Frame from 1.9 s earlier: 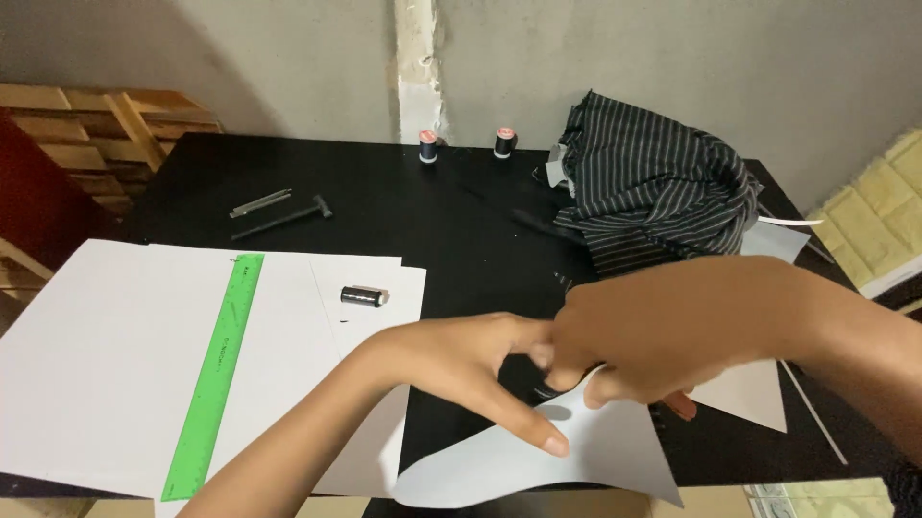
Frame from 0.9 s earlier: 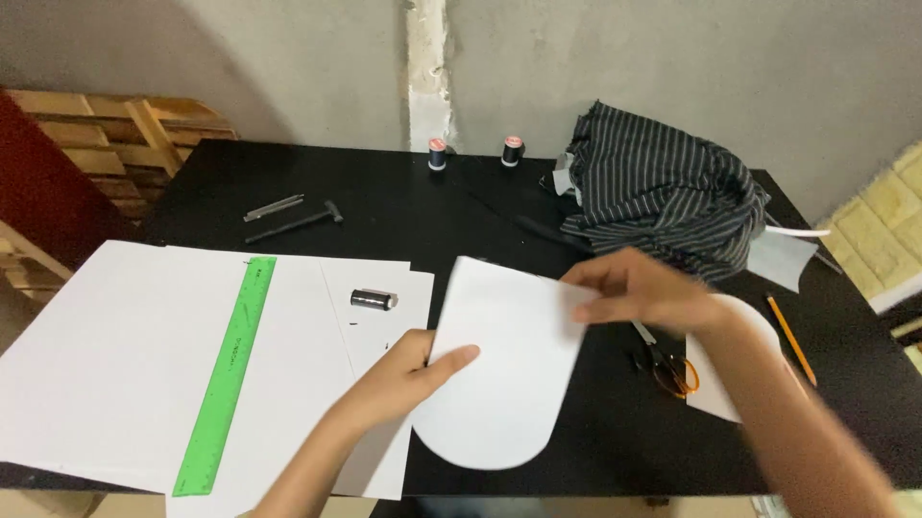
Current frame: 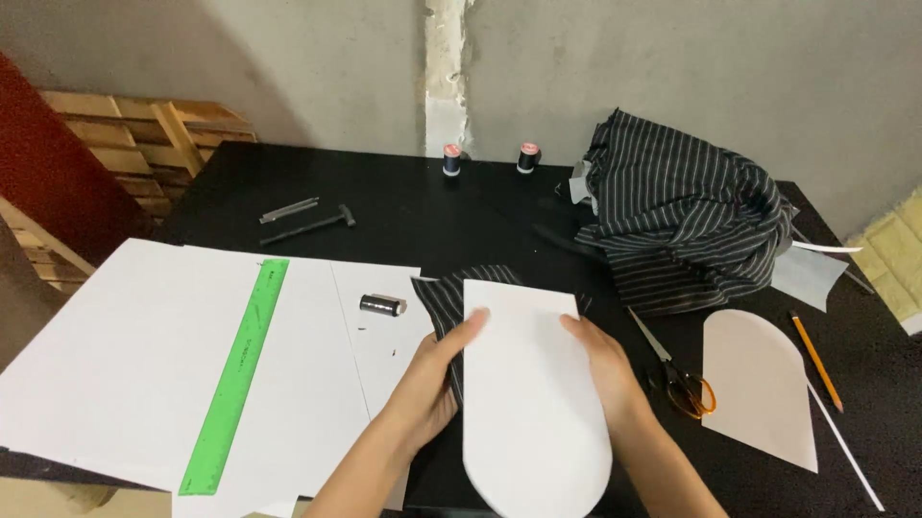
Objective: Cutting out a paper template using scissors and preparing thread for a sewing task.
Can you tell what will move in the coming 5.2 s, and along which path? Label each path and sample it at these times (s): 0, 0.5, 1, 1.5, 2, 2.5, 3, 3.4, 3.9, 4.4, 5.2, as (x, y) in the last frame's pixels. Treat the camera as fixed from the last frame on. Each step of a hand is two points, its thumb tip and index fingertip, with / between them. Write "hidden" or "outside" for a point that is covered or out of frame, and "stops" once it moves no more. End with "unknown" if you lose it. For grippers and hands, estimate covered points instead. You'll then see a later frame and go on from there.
white paper template with rounded end: (530, 400) (610, 420) (541, 414) (533, 329) (524, 302) (526, 323) (529, 292) (520, 328) (512, 330) stops
small black pinstriped fabric piece: (449, 299) (488, 365) (494, 335) (538, 224) (532, 205) (520, 233) (530, 239) (537, 244) (513, 252) stops
left hand: (481, 313)/(504, 318) (494, 390)/(500, 339) (488, 391)/(513, 378) (506, 258)/(508, 263) (508, 226)/(501, 239) (494, 246)/(495, 263) (511, 271)/(528, 292) (497, 269)/(476, 259) (486, 269)/(471, 238) (479, 266)/(473, 255) (472, 271)/(469, 268)
right hand: (567, 321)/(551, 324) (597, 334)/(566, 315) (586, 347)/(580, 341) (606, 275)/(639, 219) (577, 226)/(617, 179) (550, 240)/(544, 259) (567, 244)/(563, 259) (546, 257)/(541, 273) (536, 265)/(533, 264) stops

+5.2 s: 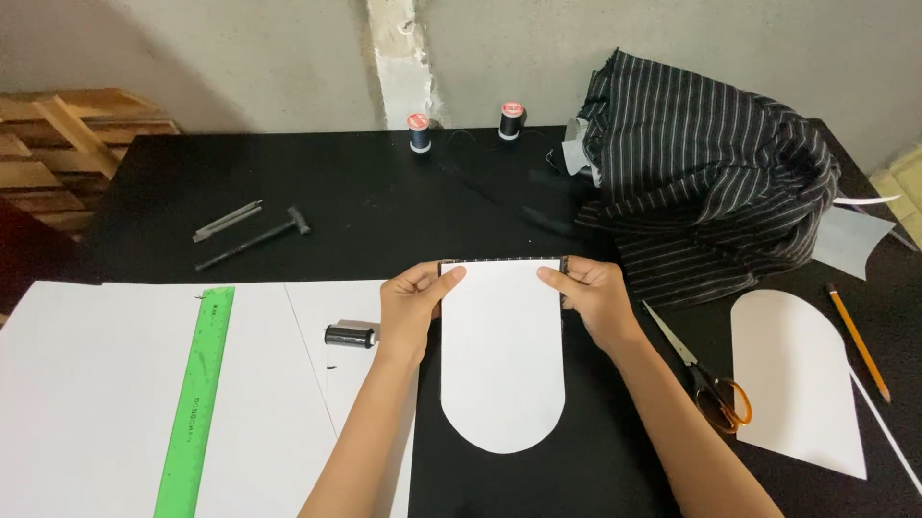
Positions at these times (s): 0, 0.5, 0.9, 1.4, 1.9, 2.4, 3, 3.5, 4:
white paper template with rounded end: (501, 354) (503, 355) (502, 356) (538, 315) (549, 294) (531, 374) (550, 390) (542, 468) (566, 512)
small black pinstriped fabric piece: (501, 259) (501, 259) (501, 260) (518, 323) (537, 395) (520, 259) (553, 247) (549, 307) (589, 329)
left hand: (454, 281)/(450, 275) (456, 279)/(450, 272) (457, 279)/(451, 271) (519, 323)/(502, 317) (523, 341)/(530, 322) (468, 293)/(489, 257) (474, 297)/(473, 300) (465, 379)/(475, 354) (482, 394)/(495, 354)
right hand: (536, 269)/(534, 269) (544, 272)/(541, 268) (546, 277)/(543, 272) (589, 244)/(592, 249) (609, 227)/(612, 241) (559, 270)/(564, 262) (655, 251)/(665, 228) (637, 320)/(632, 289) (655, 349)/(626, 288)

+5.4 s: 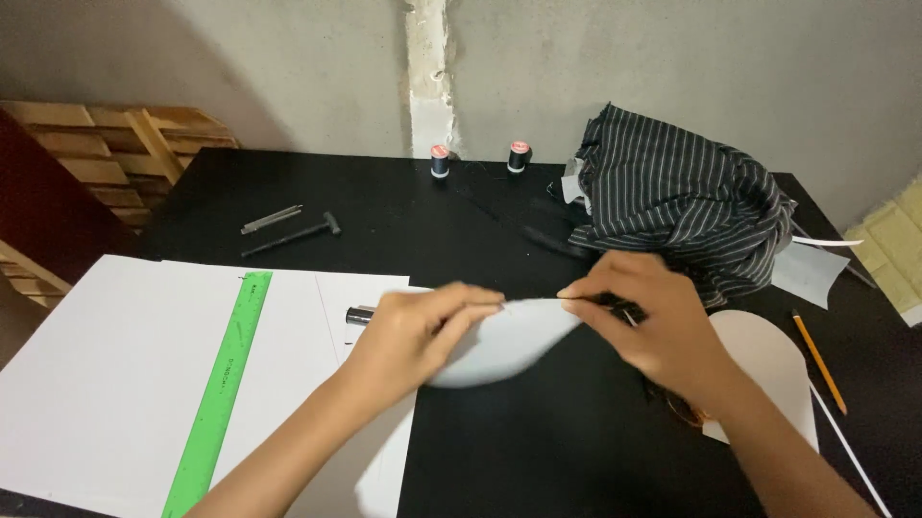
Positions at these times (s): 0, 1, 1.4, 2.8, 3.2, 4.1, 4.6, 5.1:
white paper template with rounded end: (497, 340) (512, 375) (525, 383) (504, 353) stops
small black pinstriped fabric piece: hidden (498, 488) (505, 496) (521, 499) (521, 499) (521, 499) hidden hidden
slim black thread spool with white core: (360, 315) (360, 315) (360, 315) (371, 312) (372, 269) (382, 264) (498, 332) (521, 352)
left hand: (488, 317)/(500, 305) (466, 322)/(465, 318) (473, 330)/(471, 326) (385, 328)/(385, 303) (369, 260)/(383, 259) (386, 244)/(415, 237) (473, 321)/(503, 287) (507, 350)/(525, 322)
right hand: (572, 308)/(566, 300) (544, 434)/(536, 422) (555, 447)/(568, 400) (660, 396)/(627, 411) (654, 396)/(624, 416) (649, 388)/(618, 406) (537, 356)/(528, 332) (543, 361)/(539, 346)

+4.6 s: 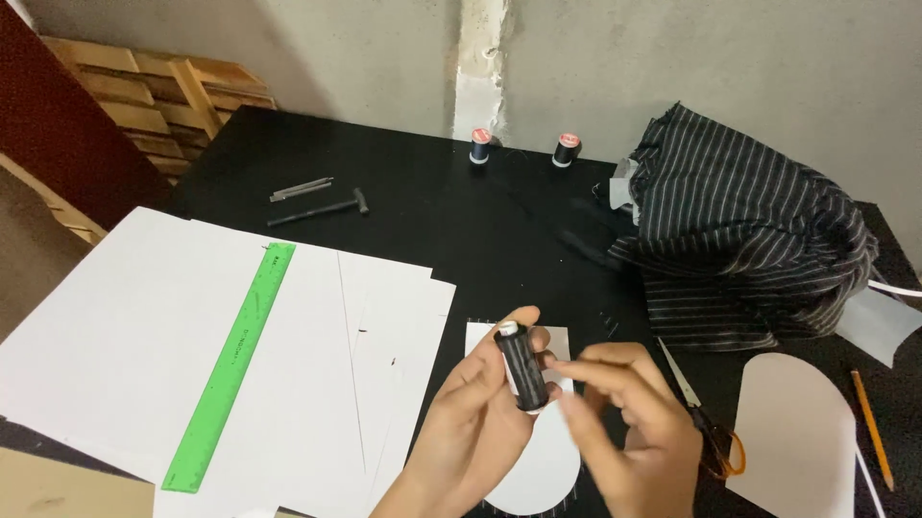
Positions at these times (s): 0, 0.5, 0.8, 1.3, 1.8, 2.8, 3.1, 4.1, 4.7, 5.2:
slim black thread spool with white core: (521, 366) (547, 394) (548, 399) (549, 400) (546, 400) (551, 401) (552, 405) stops
left hand: (496, 352)/(534, 312) (531, 400)/(554, 365) (534, 403)/(553, 373) (553, 421)/(556, 378) (555, 417)/(554, 380) (561, 418)/(557, 376) (570, 423)/(554, 387) (565, 423)/(545, 384) (573, 423)/(562, 388) (566, 422)/(551, 383)
right hand: (562, 398)/(556, 369) (568, 405)/(566, 387) (578, 408)/(578, 397) (581, 398)/(578, 406) (580, 401)/(578, 405) (587, 399)/(585, 406) (592, 400)/(587, 409) (578, 399)/(568, 394) (580, 413)/(571, 411) (577, 419)/(568, 424)

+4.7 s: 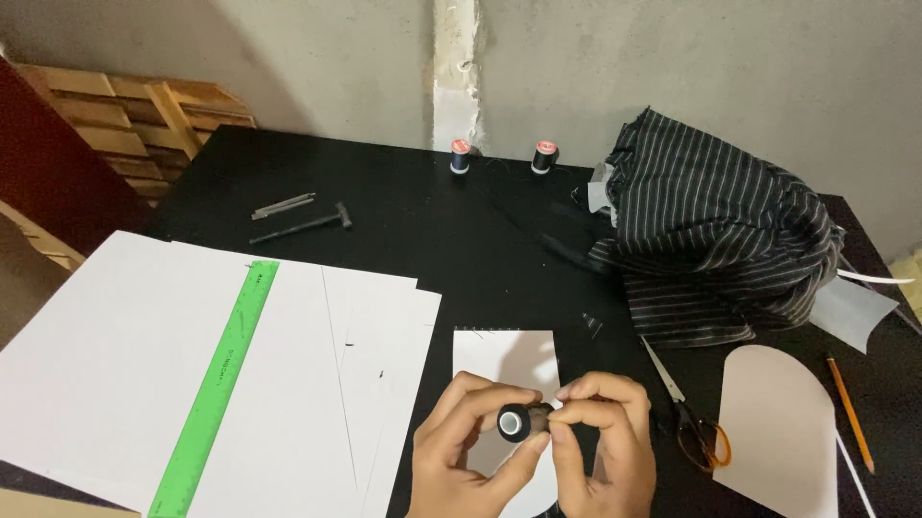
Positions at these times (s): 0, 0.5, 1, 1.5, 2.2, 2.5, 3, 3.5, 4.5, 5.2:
slim black thread spool with white core: (524, 420) (521, 414) (513, 407) (464, 390) (357, 379) hidden hidden hidden (413, 262) (445, 273)
black thread spool with red label: (545, 157) (545, 157) (545, 157) (545, 157) (545, 157) (545, 162) (546, 157) (532, 149) (468, 204) (464, 231)
left hand: (549, 428)/(537, 394) (543, 427)/(527, 389) (535, 420)/(519, 383) (473, 396)/(467, 371) (359, 371)/(370, 368) (411, 376)/(419, 357) (367, 371)/(407, 348) (367, 367)/(411, 347) (449, 245)/(459, 256) (406, 229)/(457, 239)
right hand: (558, 418)/(550, 416) (554, 424)/(546, 429) (553, 429)/(546, 436) (638, 399)/(632, 398) (577, 152)/(569, 152) (544, 150)/(556, 146) (553, 152)/(561, 137) (542, 136)/(538, 115) (479, 182)/(453, 171) (468, 217)/(441, 191)

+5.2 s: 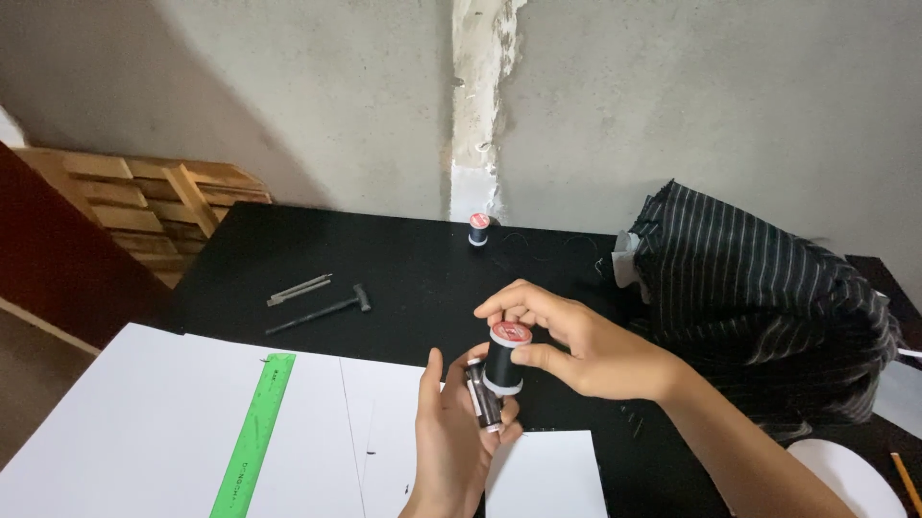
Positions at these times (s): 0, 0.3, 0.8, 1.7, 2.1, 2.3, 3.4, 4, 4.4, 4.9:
slim black thread spool with white core: (483, 396) (464, 426) (458, 467) (385, 449) (489, 514) outside outside outside outside outside
black thread spool with red label: (506, 358) (523, 391) (513, 428) (559, 245) (565, 260) stops
clear plastic spool wrapper: hidden hidden hidden hidden hidden hidden hidden outside outside (645, 483)
left hand: (438, 348)/(493, 352) (489, 406)/(500, 430) (489, 452)/(485, 476) (403, 420)/(410, 449) (511, 472)/outside outside outside outside outside (386, 513)/outside
right hand: (511, 349)/(479, 315) (533, 381)/(498, 349) (521, 408)/(480, 380) (555, 241)/(563, 214) (517, 461)/(492, 468) (592, 486)/(568, 487) outside outside outside (698, 493)/(687, 496)

